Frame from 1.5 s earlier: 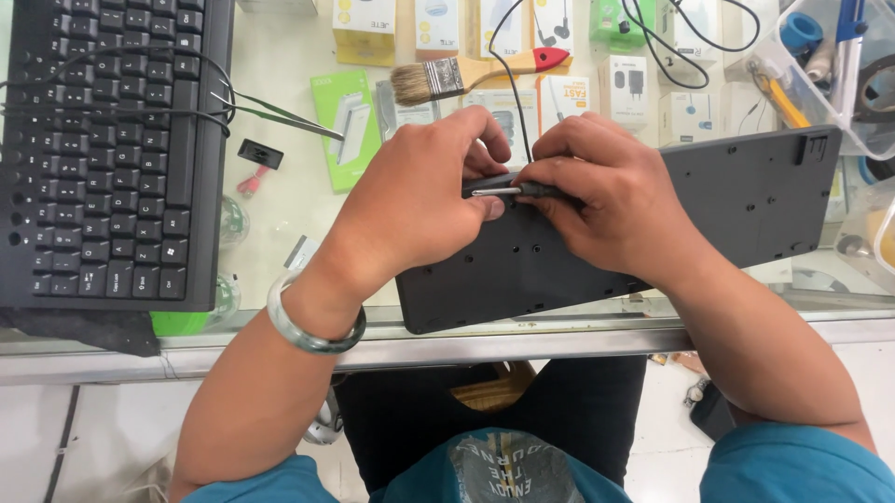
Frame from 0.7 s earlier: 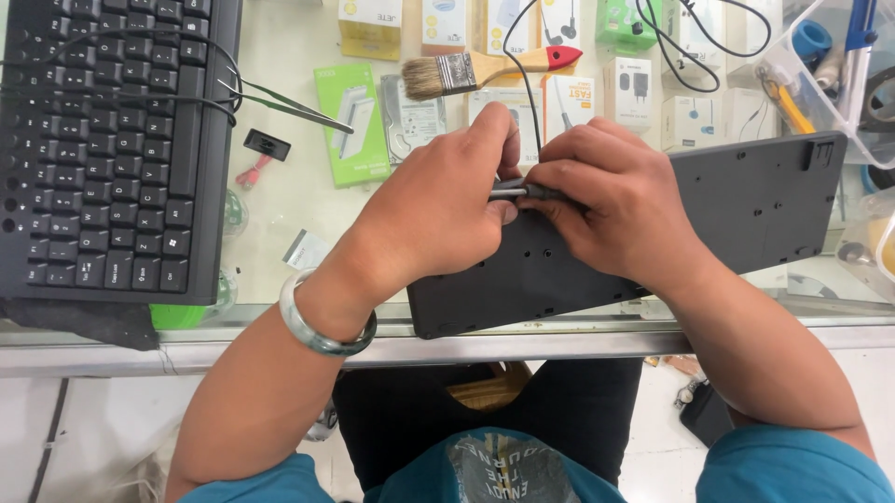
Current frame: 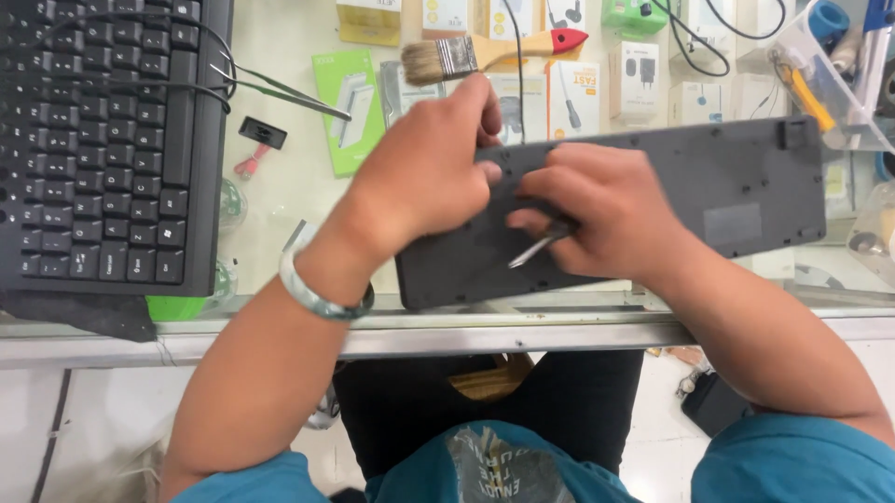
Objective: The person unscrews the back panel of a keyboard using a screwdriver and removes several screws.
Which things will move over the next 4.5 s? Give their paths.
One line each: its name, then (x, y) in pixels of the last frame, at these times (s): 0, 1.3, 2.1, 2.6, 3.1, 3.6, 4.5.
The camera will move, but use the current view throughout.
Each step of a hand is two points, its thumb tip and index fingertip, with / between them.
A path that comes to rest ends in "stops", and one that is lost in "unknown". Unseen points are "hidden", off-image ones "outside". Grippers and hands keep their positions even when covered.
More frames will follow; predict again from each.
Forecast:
black keyboard with screw-holed back panel: (610, 212) (598, 188) (601, 195) (595, 203) (596, 204) (594, 206) (608, 209)
black-handled screwdriver: (555, 233) (727, 44) (645, 91) (540, 144) (540, 150) (629, 52) (600, 98)
left hand: (493, 171)/(487, 139) (472, 137)/(474, 119) (472, 141)/(475, 120) (473, 155)/(466, 121) (474, 156)/(468, 121) (471, 152)/(472, 127) (479, 161)/(488, 137)
right hand: (519, 215)/(528, 195) (703, 47)/(740, 19) (601, 86)/(590, 85) (506, 138)/(496, 138) (502, 144)/(493, 144) (601, 57)/(586, 70) (554, 97)/(558, 96)

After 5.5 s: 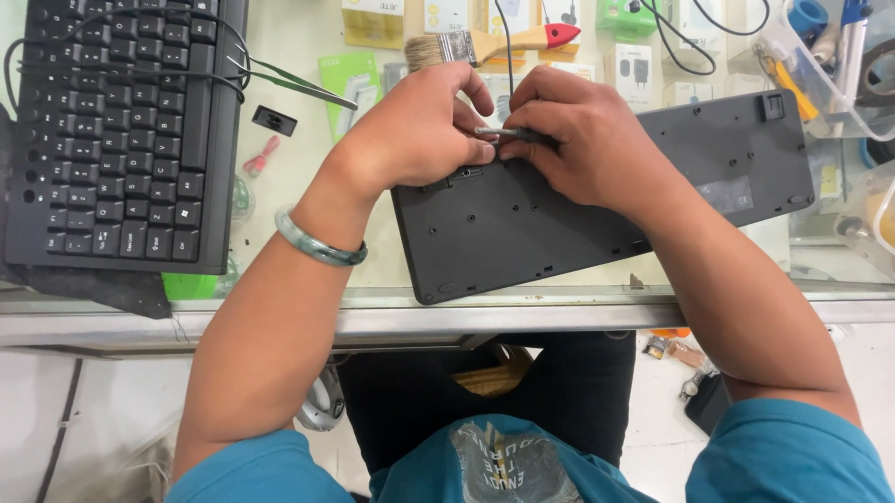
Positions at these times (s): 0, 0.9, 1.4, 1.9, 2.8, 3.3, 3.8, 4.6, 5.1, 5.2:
black-handled screwdriver: (531, 136) (539, 135) (540, 142) (532, 147) (534, 152) (537, 148) (599, 74) (574, 108) stops
left hand: (487, 153)/(482, 118) (486, 153)/(484, 119) (487, 154)/(485, 119) (489, 152)/(484, 119) (468, 143)/(485, 121) (488, 155)/(484, 121) (495, 143)/(488, 132) stops
right hand: (502, 145)/(510, 134) (511, 138)/(515, 130) (519, 148)/(516, 137) (520, 149)/(509, 142) (527, 158)/(512, 146) (505, 168)/(531, 147) (597, 89)/(642, 19) (571, 120)/(595, 62) (572, 122)/(594, 67) (569, 125)/(590, 72)

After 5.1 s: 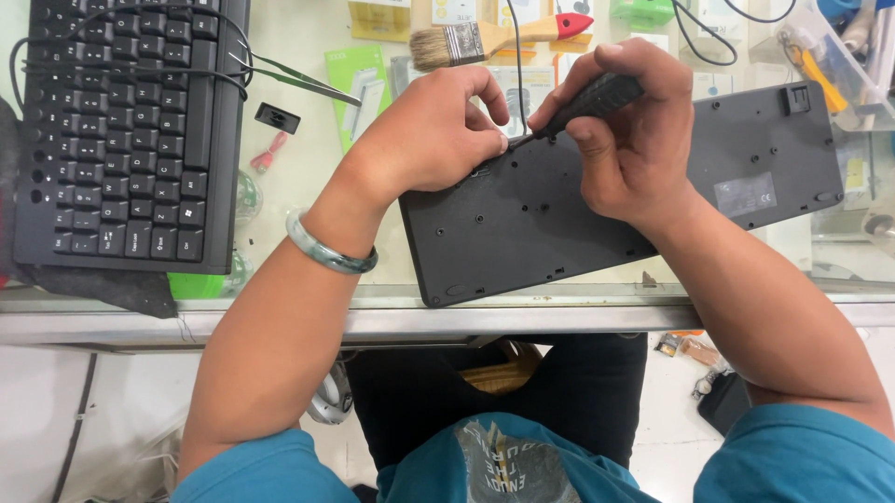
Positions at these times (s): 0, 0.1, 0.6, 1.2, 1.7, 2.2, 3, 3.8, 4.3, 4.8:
black-handled screwdriver: (582, 106) (580, 108) (577, 111) (532, 103) (544, 123) (526, 145) (523, 144) (517, 148) (513, 151) hidden
left hand: (497, 140)/(499, 130) (497, 141)/(499, 130) (495, 141)/(499, 130) (489, 143)/(488, 130) (482, 150)/(493, 135) (486, 151)/(494, 136) (487, 149)/(494, 134) (492, 147)/(497, 132) (492, 146)/(500, 131) (483, 144)/(489, 142)
right hand: (580, 119)/(604, 60) (578, 121)/(600, 65) (563, 121)/(596, 73) (461, 91)/(577, 96) (536, 82)/(623, 107) (511, 131)/(584, 131) (558, 127)/(586, 135) (524, 153)/(554, 114) (555, 122)/(568, 139) (518, 117)/(555, 131)

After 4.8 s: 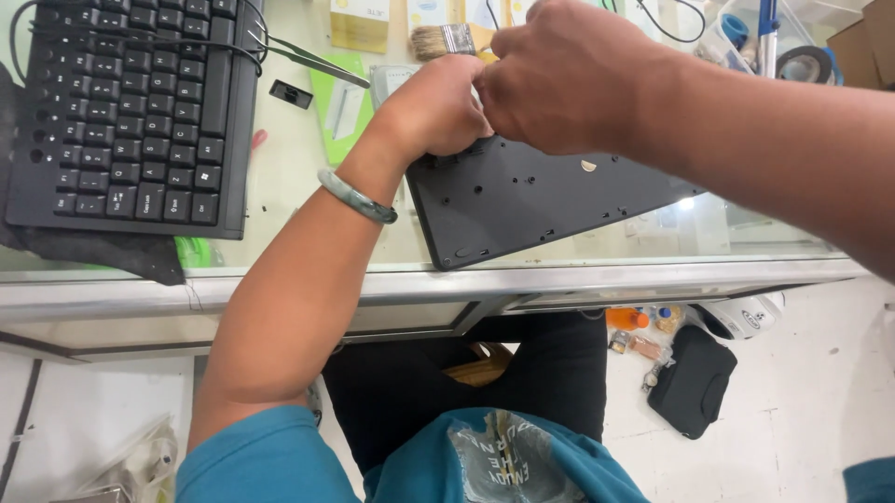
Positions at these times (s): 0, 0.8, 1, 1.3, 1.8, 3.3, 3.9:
left hand: (477, 121)/(483, 120) (479, 123)/(484, 108) (481, 117)/(475, 111) (483, 123)/(473, 115) (476, 121)/(472, 112) (485, 116)/(487, 112) (471, 121)/(464, 112)
right hand: (514, 91)/(542, 105) (556, 89)/(569, 112) (535, 102)/(544, 118) (514, 117)/(547, 131) (549, 91)/(567, 118) (541, 114)/(547, 132) (545, 116)/(560, 130)

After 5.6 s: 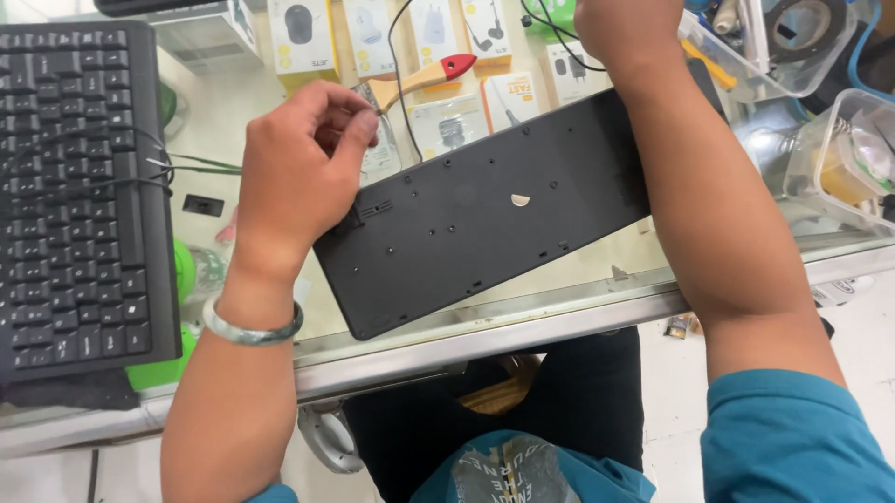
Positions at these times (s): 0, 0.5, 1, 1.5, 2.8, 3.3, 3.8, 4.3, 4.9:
black keyboard with screw-holed back panel: (526, 200) (526, 200) (532, 206) (536, 221) (536, 228) (537, 229) (536, 231) (537, 233) (538, 255)
black-handled screwdriver: hidden outside (540, 56) (488, 161) (462, 165) (465, 177) (456, 184) (503, 158) (481, 137)
left hand: (368, 117)/(370, 120) (400, 159)/(404, 148) (437, 187)/(449, 160) (435, 211)/(442, 184) (423, 191)/(439, 162) (429, 198)/(438, 167) (432, 198)/(440, 166) (430, 200)/(440, 175) (448, 173)/(411, 158)

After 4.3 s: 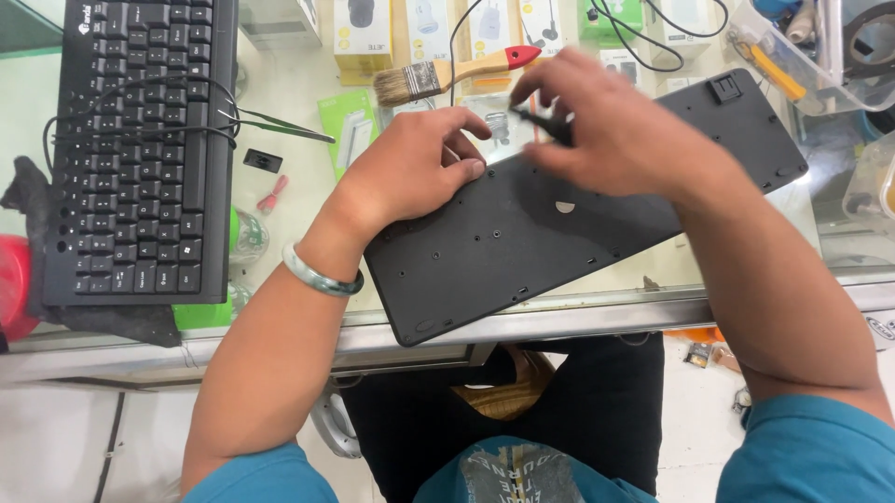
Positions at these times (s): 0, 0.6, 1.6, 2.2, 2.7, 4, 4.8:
black keyboard with screw-holed back panel: (580, 205) (591, 204) (584, 204) (587, 204) (587, 204) (588, 205) (605, 193)
black-handled screwdriver: (554, 127) (550, 77) (512, 103) (504, 127) (501, 132) (491, 150) (539, 93)
left hand: (476, 164)/(487, 142) (506, 123)/(471, 105) (508, 154)/(509, 130) (503, 154)/(501, 146) (492, 156)/(496, 154) (484, 166)/(525, 150) (470, 223)/(475, 167)
right hand: (529, 152)/(517, 108) (530, 110)/(611, 21) (522, 108)/(513, 52) (482, 148)/(496, 99) (495, 130)/(494, 110) (469, 158)/(470, 129) (518, 84)/(522, 49)

